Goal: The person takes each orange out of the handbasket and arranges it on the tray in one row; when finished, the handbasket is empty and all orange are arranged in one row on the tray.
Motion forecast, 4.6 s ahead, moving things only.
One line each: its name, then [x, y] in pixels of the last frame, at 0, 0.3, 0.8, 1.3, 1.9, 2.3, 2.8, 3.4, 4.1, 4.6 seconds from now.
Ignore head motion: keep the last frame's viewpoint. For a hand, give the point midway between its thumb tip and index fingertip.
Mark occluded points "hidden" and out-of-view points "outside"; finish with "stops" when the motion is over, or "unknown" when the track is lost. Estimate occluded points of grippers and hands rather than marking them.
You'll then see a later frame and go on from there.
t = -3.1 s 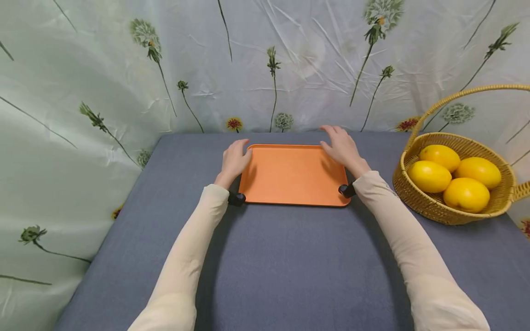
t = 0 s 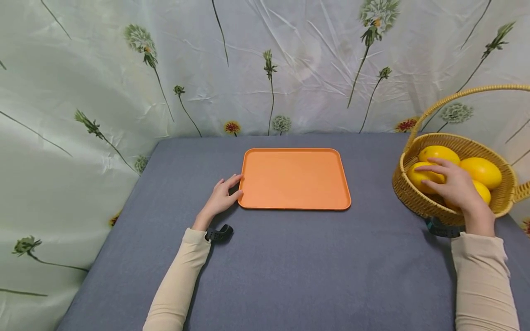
yellow-orange citrus fruit: [426, 177] [425, 176] [427, 174] [430, 169] [434, 162] [436, 158] [436, 154] [420, 149] [386, 152] [353, 153]
right hand: [420, 175] [418, 180] [419, 175] [426, 164] [433, 156] [440, 150] [446, 146] [430, 142] [394, 147] [360, 147]

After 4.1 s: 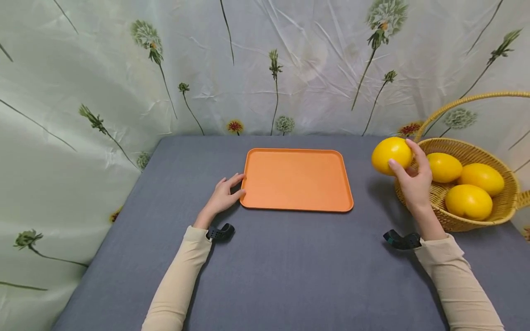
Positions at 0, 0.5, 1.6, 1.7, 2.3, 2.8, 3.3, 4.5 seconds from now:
yellow-orange citrus fruit: [393, 155] [360, 155] [304, 162] [300, 163] [274, 169] [263, 169] [255, 166] [256, 166]
right hand: [398, 151] [364, 149] [302, 160] [298, 161] [272, 166] [260, 166] [253, 164] [254, 164]

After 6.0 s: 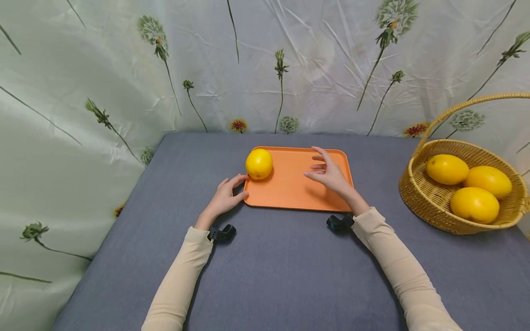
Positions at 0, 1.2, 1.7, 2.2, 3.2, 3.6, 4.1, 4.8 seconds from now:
yellow-orange citrus fruit: [475, 205] [475, 205] [475, 205] [475, 205] [467, 201] [464, 200] [459, 193] [457, 176]
right hand: [307, 160] [389, 156] [428, 162] [464, 170] unknown

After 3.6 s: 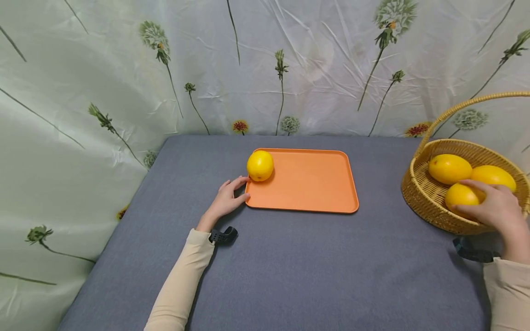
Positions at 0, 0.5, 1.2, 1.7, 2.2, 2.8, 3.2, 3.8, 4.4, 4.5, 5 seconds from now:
yellow-orange citrus fruit: [465, 200] [459, 192] [456, 175] [436, 168] [399, 167] [362, 167] [341, 166] [318, 167] [302, 170] [300, 171] [292, 169]
right hand: [462, 193] [458, 186] [451, 171] [432, 172] [396, 171] [359, 170] [337, 168] [313, 168] [295, 170] [293, 170] [285, 169]

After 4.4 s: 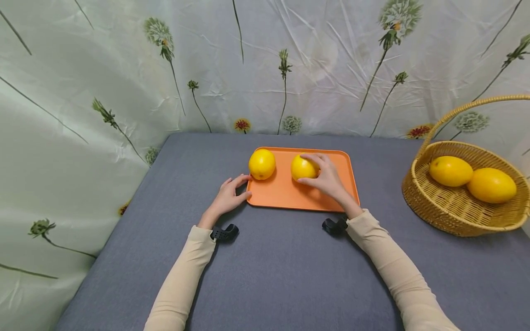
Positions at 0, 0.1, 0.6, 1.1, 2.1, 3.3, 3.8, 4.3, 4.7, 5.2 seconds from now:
yellow-orange citrus fruit: [305, 169] [303, 170] [295, 168] [287, 167] stops
right hand: [298, 169] [295, 169] [288, 168] [281, 167] [283, 164] [315, 162] [331, 162] [351, 160] [381, 159] [421, 156]

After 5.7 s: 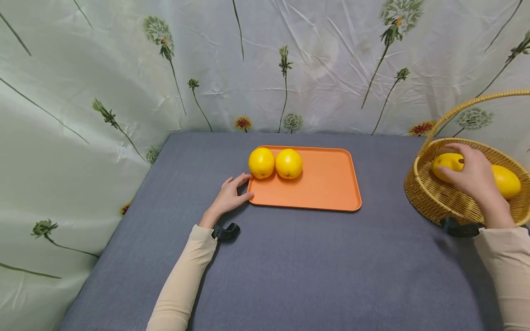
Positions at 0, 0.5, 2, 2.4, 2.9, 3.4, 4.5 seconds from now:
yellow-orange citrus fruit: [451, 167] [451, 168] [448, 173] [449, 174] [449, 171] [446, 167] [432, 157]
right hand: [444, 155] [453, 162] [447, 171] [448, 172] [451, 166] [449, 165] [435, 158]

